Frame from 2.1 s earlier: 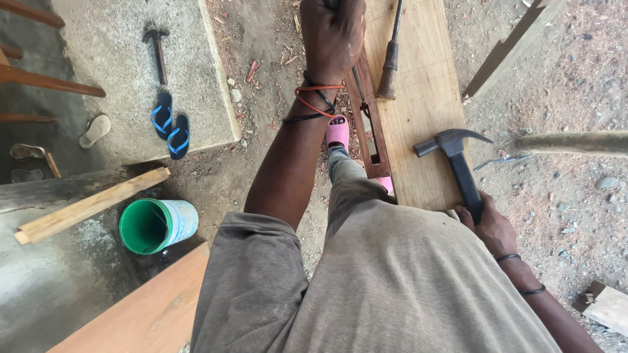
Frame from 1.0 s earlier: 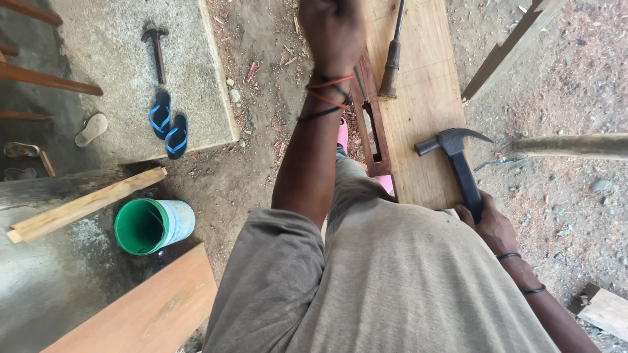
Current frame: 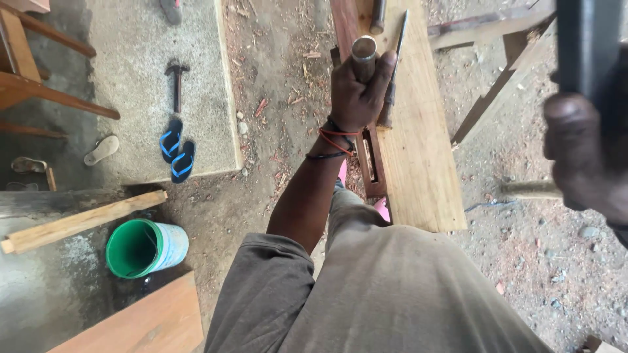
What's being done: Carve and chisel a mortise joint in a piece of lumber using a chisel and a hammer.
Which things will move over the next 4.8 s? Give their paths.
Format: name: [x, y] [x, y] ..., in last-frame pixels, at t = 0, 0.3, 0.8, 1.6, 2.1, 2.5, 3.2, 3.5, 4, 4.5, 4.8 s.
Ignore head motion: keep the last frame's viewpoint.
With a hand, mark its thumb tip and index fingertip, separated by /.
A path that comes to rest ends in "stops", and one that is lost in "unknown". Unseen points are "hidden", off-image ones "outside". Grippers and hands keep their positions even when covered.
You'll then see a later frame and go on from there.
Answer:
claw hammer with black handle: [587, 44] [420, 79] [426, 88] [428, 71] [425, 86] [425, 96] [428, 89] [437, 81] [428, 99] [464, 172] [446, 193]
chisel with metal-ringed wooden handle: [364, 67] [365, 76] [371, 85] [372, 82] [374, 84] [377, 88] [380, 86] [378, 86] [373, 93] [363, 63] [354, 37]
left hand: [392, 57]/[381, 76] [388, 68]/[373, 90] [398, 68]/[388, 64] [395, 77]/[389, 86] [397, 86]/[391, 96] [403, 84]/[394, 101] [401, 86]/[396, 88] [400, 87]/[387, 108] [393, 91]/[391, 97] [385, 49]/[380, 62] [373, 22]/[376, 28]
right hand: [556, 121]/[561, 142] [464, 144]/[492, 124] [469, 137]/[503, 125] [469, 144]/[501, 129] [466, 150]/[495, 140] [464, 139]/[493, 124] [463, 154]/[491, 139] [466, 150]/[495, 131] [459, 158]/[479, 151] [471, 212]/[486, 214] [454, 231]/[475, 225]

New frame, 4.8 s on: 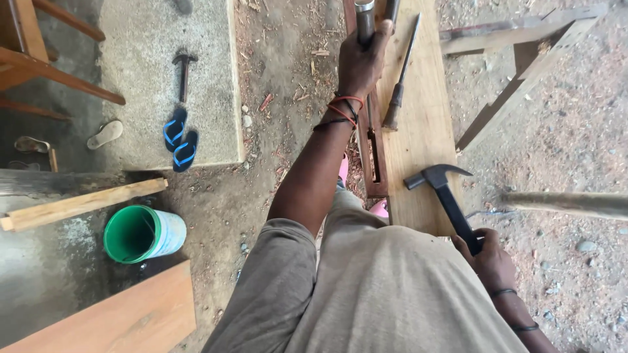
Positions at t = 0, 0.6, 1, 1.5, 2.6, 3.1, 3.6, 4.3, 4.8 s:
claw hammer with black handle: [448, 203] [449, 204] [449, 202] [466, 185] [434, 131] [439, 137] [481, 188] [452, 199] [451, 198]
chisel with metal-ringed wooden handle: [366, 41] [347, 75] [374, 96] [396, 108] [382, 119] [381, 123] [340, 76] [362, 67] [360, 69]
left hand: [387, 27]/[388, 34] [376, 59]/[371, 85] [406, 84]/[395, 100] [424, 95]/[408, 104] [402, 106]/[402, 99] [406, 107]/[407, 97] [357, 34]/[349, 65] [385, 33]/[367, 64] [383, 32]/[364, 65]
right hand: [454, 242]/[476, 237] [453, 238]/[473, 232] [454, 236]/[474, 231] [474, 225]/[489, 220] [467, 197]/[494, 176] [463, 195]/[487, 176] [481, 230]/[499, 228] [453, 235]/[471, 214] [451, 234]/[469, 214]

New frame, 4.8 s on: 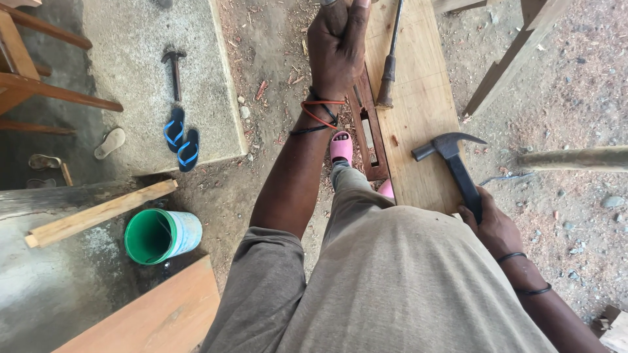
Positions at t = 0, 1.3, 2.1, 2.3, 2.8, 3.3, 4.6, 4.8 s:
claw hammer with black handle: [458, 172] [462, 167] [427, 45] outside [434, 20] [430, 49] [467, 17] [420, 68]
chisel with metal-ringed wooden handle: [343, 44] [348, 44] [360, 53] [359, 42] [359, 54] [364, 47] [365, 54] [358, 63]
left hand: outside/[348, 38] [367, 7]/[351, 39] [388, 30]/[374, 31] [388, 28]/[376, 49] [389, 35]/[377, 53] [390, 45]/[373, 67] [394, 44]/[383, 62] [386, 54]/[375, 70]
right hand: [460, 209]/[479, 187] [467, 206]/[484, 195] [479, 117]/[503, 90] [537, 74]/[565, 37] [489, 111]/[511, 68] [474, 125]/[497, 85] [484, 121]/[513, 74] [459, 139]/[481, 111]

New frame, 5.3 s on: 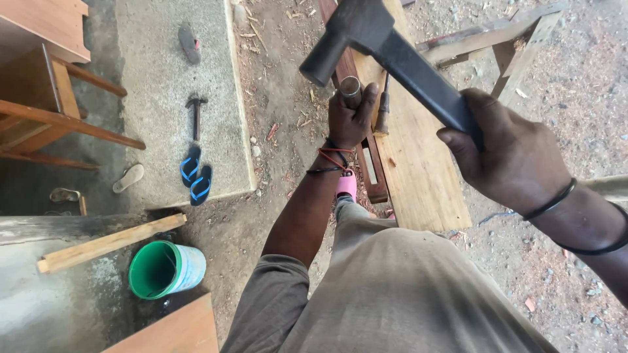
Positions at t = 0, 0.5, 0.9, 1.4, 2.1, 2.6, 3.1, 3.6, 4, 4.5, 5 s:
claw hammer with black handle: [412, 72] [456, 146] [456, 196] [455, 193] [456, 191] [457, 192] [456, 187] [505, 33] [409, 70] [399, 93] [413, 87]
chisel with metal-ringed wooden handle: [352, 98] [360, 142] [332, 99] [301, 78] [334, 76] [334, 76] [331, 77] [354, 76] [356, 81] [360, 94] [364, 92]
left hand: [374, 89]/[365, 106] [376, 110]/[368, 126] [338, 59]/[337, 84] [314, 57]/[314, 69] [341, 45]/[333, 71] [341, 47]/[335, 72] [345, 54]/[342, 72] [375, 66]/[369, 70] [377, 72]/[371, 72] [379, 92]/[376, 99] [384, 86]/[383, 74]
right hand: [438, 142]/[457, 104] [468, 195]/[480, 174] [467, 227]/[486, 214] [464, 227]/[478, 220] [464, 224]/[479, 217] [465, 225]/[479, 215] [466, 221]/[481, 213] [487, 95]/[507, 86] [449, 127]/[468, 97] [445, 142]/[460, 115] [454, 143]/[471, 113]

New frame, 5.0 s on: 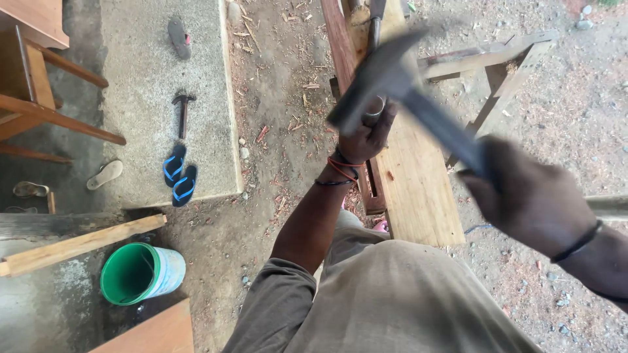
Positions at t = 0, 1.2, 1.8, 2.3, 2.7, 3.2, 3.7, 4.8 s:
claw hammer with black handle: [427, 116] [417, 132] [418, 127] [435, 141] [462, 193] [456, 212] [460, 202] [458, 206]
chisel with metal-ringed wooden handle: [372, 114] [371, 123] [370, 122] [379, 160] [350, 82] [328, 157] [326, 152] [350, 161]
left hand: [393, 109]/[393, 97] [392, 121]/[391, 115] [389, 121]/[387, 119] [396, 138]/[386, 141] [369, 62]/[367, 84] [357, 154]/[356, 149] [359, 157]/[359, 154] [362, 169]/[353, 163]
right hand: [467, 177]/[485, 147] [453, 177]/[472, 151] [453, 183]/[471, 155] [459, 196]/[473, 173] [471, 237]/[488, 228] [461, 250]/[482, 235] [468, 241]/[484, 225] [462, 243]/[477, 235]

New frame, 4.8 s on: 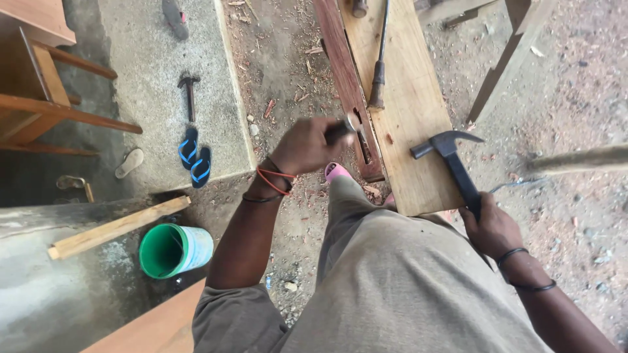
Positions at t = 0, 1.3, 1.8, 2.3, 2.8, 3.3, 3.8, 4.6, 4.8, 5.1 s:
claw hammer with black handle: [459, 172] [459, 182] [459, 184] [460, 183] [461, 181] [461, 181] [477, 141] outside [584, 11] [402, 52]
chisel with metal-ringed wooden handle: [334, 131] [321, 43] [323, 43] [326, 44] [335, 48] [337, 47] [328, 44] [343, 52] [346, 52] [348, 58]
left hand: [347, 139]/[338, 134] [335, 8]/[334, 38] [337, 9]/[339, 32] [342, 13]/[340, 37] [355, 21]/[353, 32] [351, 19]/[352, 31] [346, 25]/[346, 37] [364, 41]/[361, 55] [368, 41]/[365, 59] [366, 46]/[363, 48]
right hand: [462, 210]/[480, 200] [462, 218]/[478, 204] [462, 220]/[479, 205] [463, 219]/[480, 204] [464, 218]/[480, 204] [464, 217]/[480, 203] [486, 177]/[499, 170] [468, 82]/[488, 46] [489, 55]/[502, 30] [445, 110]/[457, 81]

